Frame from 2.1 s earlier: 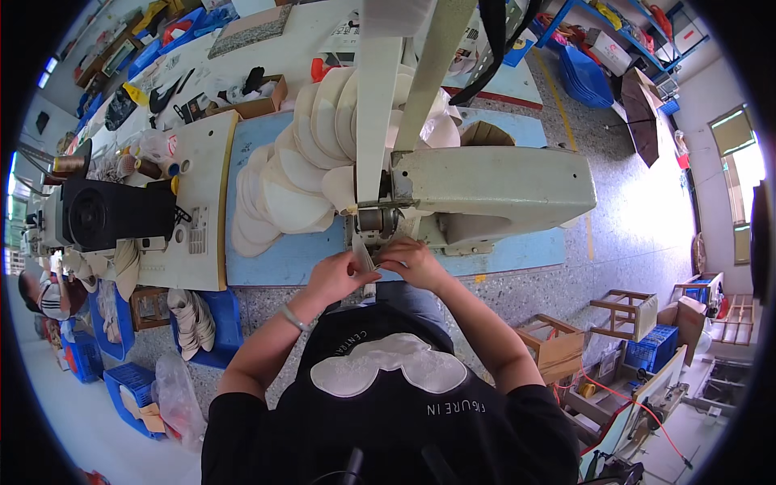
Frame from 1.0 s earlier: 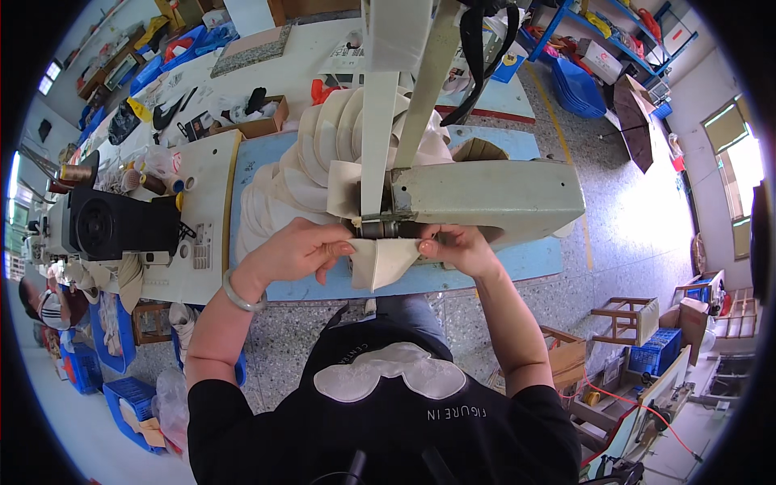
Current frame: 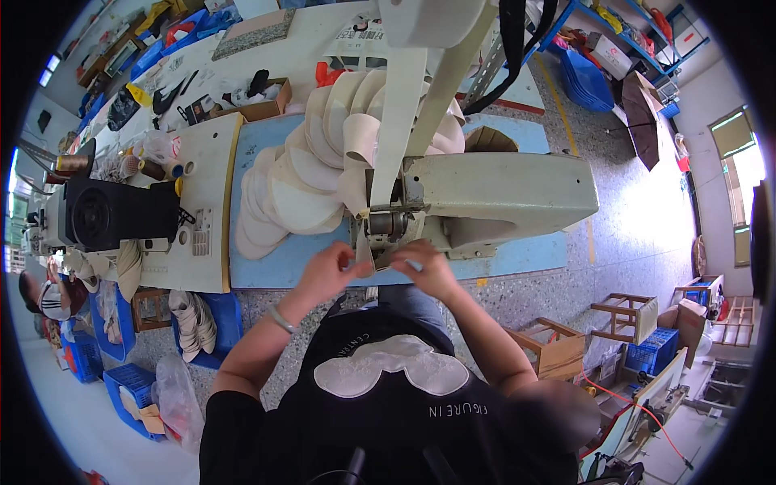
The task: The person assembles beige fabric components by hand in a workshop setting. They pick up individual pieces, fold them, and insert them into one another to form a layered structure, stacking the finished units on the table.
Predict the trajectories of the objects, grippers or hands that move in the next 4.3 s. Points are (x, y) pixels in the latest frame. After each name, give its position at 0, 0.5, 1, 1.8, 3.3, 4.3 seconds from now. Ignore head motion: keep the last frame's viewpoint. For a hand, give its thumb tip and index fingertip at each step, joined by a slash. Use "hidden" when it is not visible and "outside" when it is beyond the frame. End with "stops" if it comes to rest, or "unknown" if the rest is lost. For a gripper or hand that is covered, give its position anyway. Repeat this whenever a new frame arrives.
beige fabric heel piece: (367, 257) (377, 262) (381, 264) (385, 252) (351, 187) hidden
beige fabric heel piece: hidden hidden hidden hidden (385, 257) (345, 181)
left hand: (366, 264)/(346, 254) (368, 276)/(358, 259) (362, 257)/(360, 251) (356, 248)/(353, 249) (356, 251)/(354, 255) (348, 224)/(342, 240)
right hand: (399, 262)/(399, 255) (394, 261)/(398, 260) (400, 270)/(399, 266) (417, 257)/(417, 244) (415, 246)/(419, 241) (411, 229)/(413, 186)

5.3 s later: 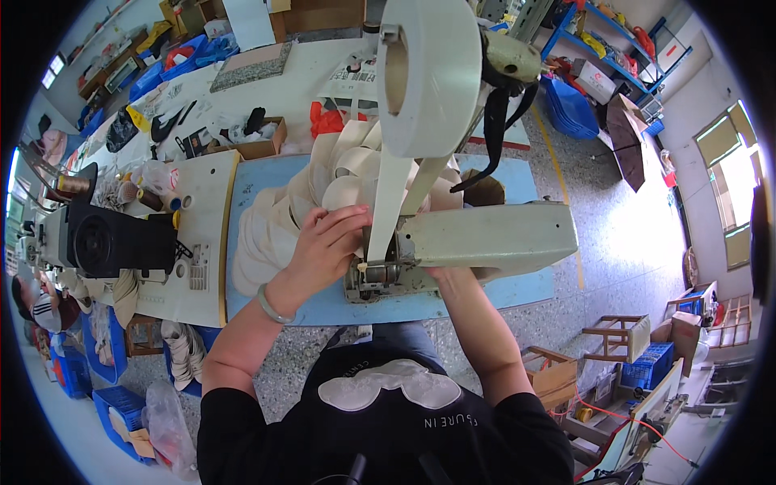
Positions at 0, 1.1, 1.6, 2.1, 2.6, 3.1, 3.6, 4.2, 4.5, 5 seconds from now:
chain of beige fabric pieces: (327, 188) (321, 200) (328, 194) (289, 230) (276, 227) (249, 249) (236, 284) (247, 249) (259, 231) (250, 218)
beige fabric heel piece: (347, 196) hidden hidden (209, 247) (260, 306) (295, 320) (321, 335) (329, 338) (339, 346) (312, 316)
clear tape backing strip: hidden hidden hidden hidden hidden hidden (298, 330) (301, 306) (299, 66) (76, 102)
left hand: (347, 244)/(360, 236) (348, 227)/(359, 217) (305, 222)/(320, 203) (190, 221)/(184, 210) (229, 296)/(229, 291) (262, 320)/(243, 299) (289, 346)/(281, 343) (298, 344)/(291, 339) (314, 361)/(310, 355) (281, 344)/(289, 330)
right hand: (432, 201)/(407, 184) (395, 203)/(387, 192) (380, 221)/(381, 206) (409, 327)/(408, 319) (257, 289)/(238, 272) (266, 289)/(262, 281) (311, 341)/(297, 325) (306, 280)/(301, 271) outside unknown

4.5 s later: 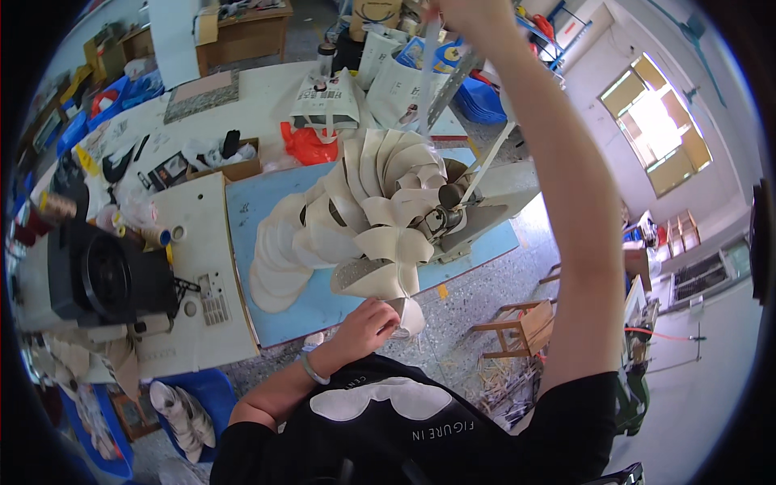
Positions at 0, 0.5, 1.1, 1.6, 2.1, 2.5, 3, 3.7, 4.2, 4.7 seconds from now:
chain of beige fabric pieces: (352, 212) (367, 201) (354, 243) (383, 199) (375, 198) (350, 216) stops
beige fabric heel piece: hidden hidden hidden hidden hidden (359, 295) (218, 166) (275, 352) (263, 349) (282, 375)
beige fabric heel piece: (406, 316) (386, 291) (376, 297) (376, 297) (377, 278) (392, 225) (247, 83) (283, 300) (313, 274) (284, 341)
clear tape backing strip: (426, 79) (300, 9) (323, 258) (279, 247) (275, 253) (268, 296) (262, 384) hidden hidden hidden
left hand: (399, 330)/(400, 322) (385, 314)/(389, 298) (402, 220)/(400, 195) (397, 232)/(392, 231) (398, 230)/(395, 235) (367, 221)/(365, 215) (256, 406)/(250, 404) (258, 332)/(259, 330) (258, 353)/(239, 334) (261, 377)/(259, 374)
right hand: (441, 5)/(441, 5) outside (370, 214)/(375, 207) (393, 254)/(410, 245) (377, 272)/(383, 274) (377, 258)/(390, 252) (212, 110)/(233, 108) (275, 316)/(273, 305) (288, 286)/(291, 279) (280, 369)/(274, 349)

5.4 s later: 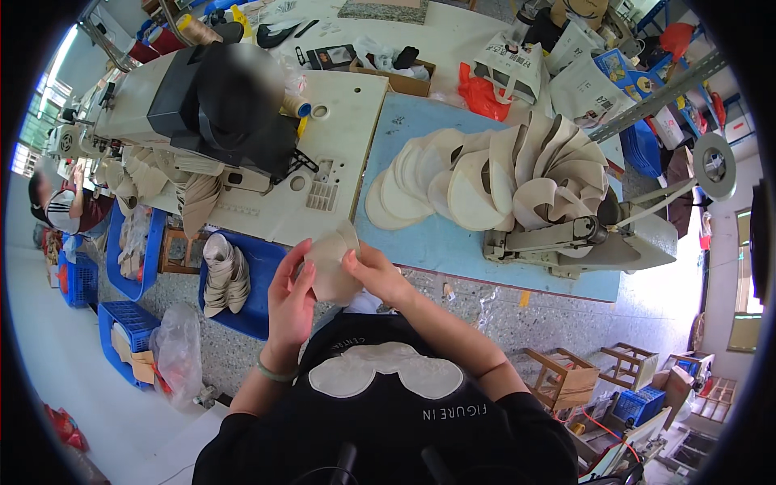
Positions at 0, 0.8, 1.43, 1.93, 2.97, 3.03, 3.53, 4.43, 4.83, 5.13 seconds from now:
chain of beige fabric pieces: (495, 176) (495, 176) (521, 160) (522, 182) (430, 195) (427, 197) (422, 192) (469, 209) (441, 201) (431, 211)
beige fabric heel piece: (331, 269) (359, 97) (353, 112) stops
beige fabric heel piece: (333, 261) (361, 92) (355, 107) stops
nested bunch of beige fabric pieces: hidden hidden hidden hidden hidden hidden hidden hidden (554, 111) (516, 161)
left hand: (314, 268)/(309, 242) (361, 235)/(365, 231) (551, 190)/(556, 154) (519, 170)/(519, 165) (324, 215)/(330, 205) (327, 215)/(334, 205) (351, 136)/(354, 128) (498, 211)/(492, 189) (481, 225)/(473, 200) (477, 227)/(471, 200)
right hand: (336, 262)/(328, 250) (331, 139)/(338, 112) (574, 81)/(586, 92) (567, 161)/(568, 148) (403, 154)/(402, 157) (454, 117)/(450, 122) (539, 137)/(549, 151) (431, 291)/(454, 262) (541, 118)/(544, 132) (516, 138)/(524, 145)

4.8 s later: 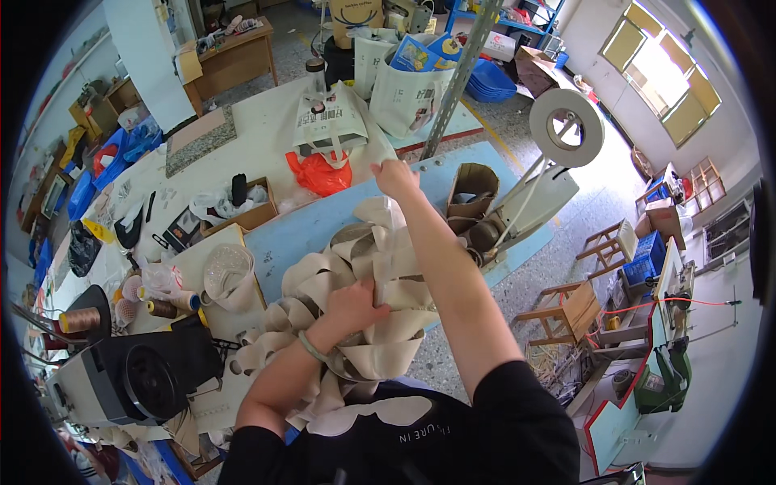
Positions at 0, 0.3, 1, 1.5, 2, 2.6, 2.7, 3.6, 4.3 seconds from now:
chain of beige fabric pieces: (346, 303) (344, 312) (342, 352) (352, 363) (352, 347) (358, 343) (360, 343) (375, 320) (343, 329)
nested bunch of beige fabric pieces: (381, 152) (381, 214) (320, 281) (337, 286) (322, 290) (336, 267) (340, 264) (325, 230) (322, 214)
clear tape backing strip: hidden hidden (369, 310) (378, 295) (386, 278) (345, 291) (347, 291) (476, 388) hidden
left hand: (387, 308)/(367, 291) (385, 311)/(366, 291) (344, 296)/(315, 257) (352, 311)/(343, 300) (359, 322)/(357, 318) (333, 304)/(337, 297) (334, 302)/(336, 293) (315, 232)/(317, 223) (354, 289)/(334, 275)
right hand: (373, 170)/(385, 176) (367, 197)/(379, 194) (349, 283)/(337, 260) (358, 290)/(352, 253) (401, 223)/(403, 209) (346, 303)/(358, 287) (354, 308)/(363, 293) (519, 398)/(523, 388) (327, 241)/(327, 198)

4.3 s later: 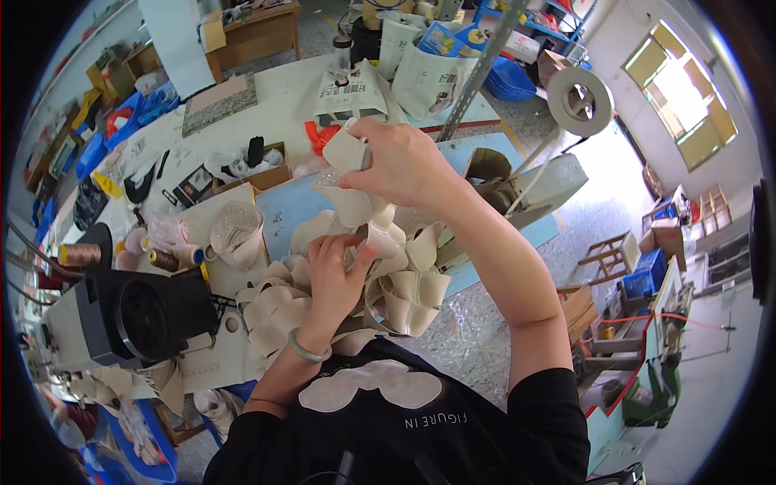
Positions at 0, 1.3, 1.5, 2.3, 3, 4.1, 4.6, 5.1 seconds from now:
chain of beige fabric pieces: (352, 279) (339, 282) (331, 274) (309, 294) (318, 295) (324, 293) (318, 305) (313, 308)
nested bunch of beige fabric pieces: (348, 158) (344, 144) (289, 100) (368, 162) (362, 215) (377, 173) (346, 269) (229, 128)
left hand: (367, 242)/(348, 228) (368, 247)/(345, 240) (318, 179)/(297, 176) (310, 286)/(311, 271) (331, 278)/(325, 274) (347, 290)/(346, 274) (342, 309)/(343, 288) (333, 342)/(330, 321)
right hand: (350, 183)/(354, 144) (336, 160)/(364, 135) (286, 120)/(331, 83) (344, 219)/(362, 187) (356, 217)/(377, 196) (344, 177)/(374, 155) (358, 290)/(344, 251) (211, 178)/(213, 148)

